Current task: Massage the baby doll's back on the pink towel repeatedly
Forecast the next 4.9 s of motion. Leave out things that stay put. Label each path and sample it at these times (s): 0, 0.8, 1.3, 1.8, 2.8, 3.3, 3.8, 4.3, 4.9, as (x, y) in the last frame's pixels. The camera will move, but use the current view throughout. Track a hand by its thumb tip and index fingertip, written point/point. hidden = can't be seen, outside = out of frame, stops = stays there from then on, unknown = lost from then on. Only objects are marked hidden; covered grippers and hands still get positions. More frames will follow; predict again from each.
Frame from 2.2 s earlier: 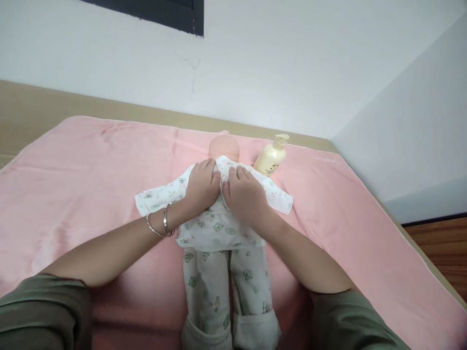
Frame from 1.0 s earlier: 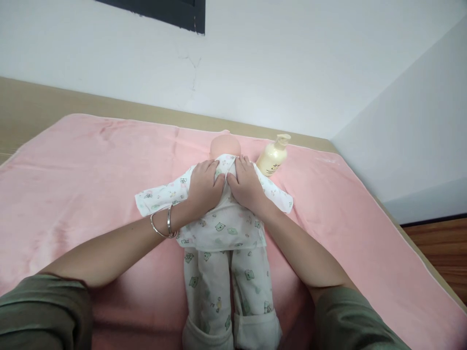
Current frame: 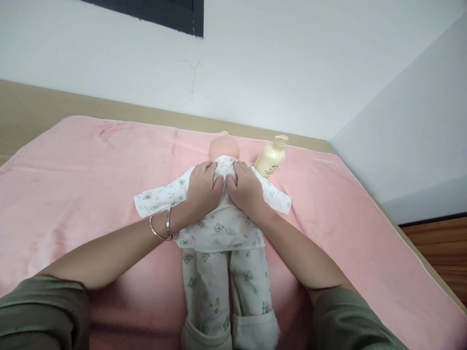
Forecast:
right hand: (230, 173)/(230, 165) (231, 171)/(233, 158) (229, 179)/(229, 172) (227, 178)/(231, 168) (229, 174)/(231, 160) (237, 171)/(235, 165) (231, 176)/(227, 159) (233, 175)/(229, 155) (227, 181)/(225, 166)

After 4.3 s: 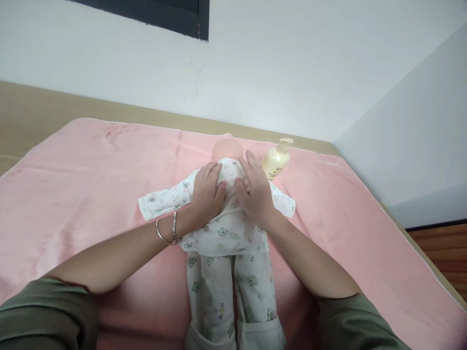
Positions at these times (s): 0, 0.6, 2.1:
left hand: (223, 181)/(223, 165) (224, 181)/(222, 166) (219, 136)/(228, 138)
right hand: (238, 178)/(234, 158) (231, 185)/(229, 169) (275, 138)/(273, 140)

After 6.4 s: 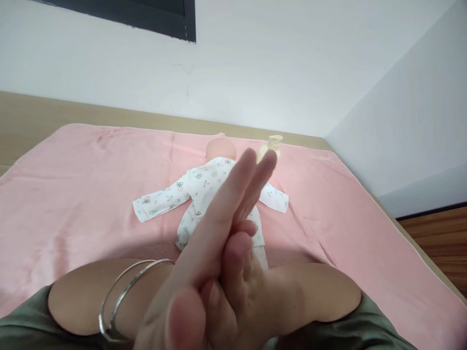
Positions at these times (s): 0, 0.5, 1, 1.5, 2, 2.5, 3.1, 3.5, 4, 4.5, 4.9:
baby doll in white patterned pajamas: (204, 216) (204, 216) (204, 216) (222, 231) stops

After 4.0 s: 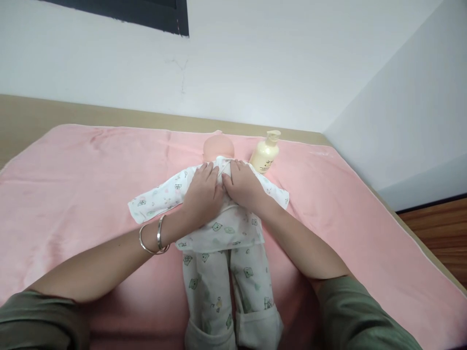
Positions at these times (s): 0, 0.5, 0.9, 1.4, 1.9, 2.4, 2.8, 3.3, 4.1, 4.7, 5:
left hand: (219, 181)/(219, 168) (221, 185)/(219, 168) (214, 173)/(217, 169) (213, 175)/(215, 164) (214, 176)/(215, 164) (214, 176)/(214, 165) (214, 176)/(215, 165) (216, 179)/(215, 165) (217, 181)/(217, 166) (219, 181)/(216, 165) (210, 169)/(213, 165)

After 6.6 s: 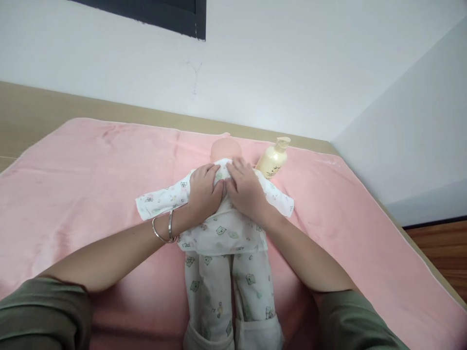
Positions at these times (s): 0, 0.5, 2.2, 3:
left hand: (221, 179)/(220, 167) (220, 179)/(221, 168) (266, 127)/(281, 132) (238, 161)/(259, 168)
right hand: (231, 177)/(226, 163) (230, 179)/(224, 163) (276, 146)/(271, 135) (265, 149)/(266, 135)

